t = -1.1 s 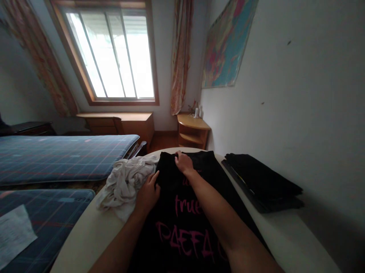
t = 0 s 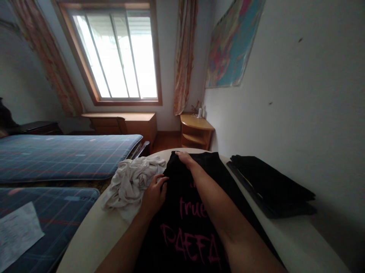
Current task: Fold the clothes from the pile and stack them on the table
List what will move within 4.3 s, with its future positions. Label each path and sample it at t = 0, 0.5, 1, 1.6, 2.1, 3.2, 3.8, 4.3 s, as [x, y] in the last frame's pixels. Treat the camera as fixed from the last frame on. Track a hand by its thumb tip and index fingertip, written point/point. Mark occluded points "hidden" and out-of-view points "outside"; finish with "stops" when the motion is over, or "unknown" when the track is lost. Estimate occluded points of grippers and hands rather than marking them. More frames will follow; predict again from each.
left hand: [164, 183]/[168, 178] [163, 181]/[164, 171] [162, 181]/[164, 173] [165, 180]/[168, 178] [158, 185]/[163, 176] [162, 185]/[166, 181] [162, 185]/[167, 181] [163, 183]/[166, 178]
right hand: [175, 152]/[173, 155] [172, 154]/[173, 156] [172, 162]/[179, 156] [185, 162]/[185, 158] [168, 183]/[170, 177] [175, 172]/[176, 170] [171, 157]/[170, 153] [169, 159]/[166, 154]

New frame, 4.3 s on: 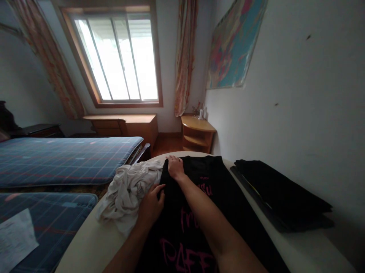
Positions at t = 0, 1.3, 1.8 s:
black T-shirt with pink lettering: [198, 220] [201, 223] [213, 226]
left hand: [162, 191]/[166, 185] [174, 186]/[174, 180] [196, 217]/[206, 208]
right hand: [169, 164]/[166, 158] [174, 163]/[176, 167] [192, 169]/[191, 166]

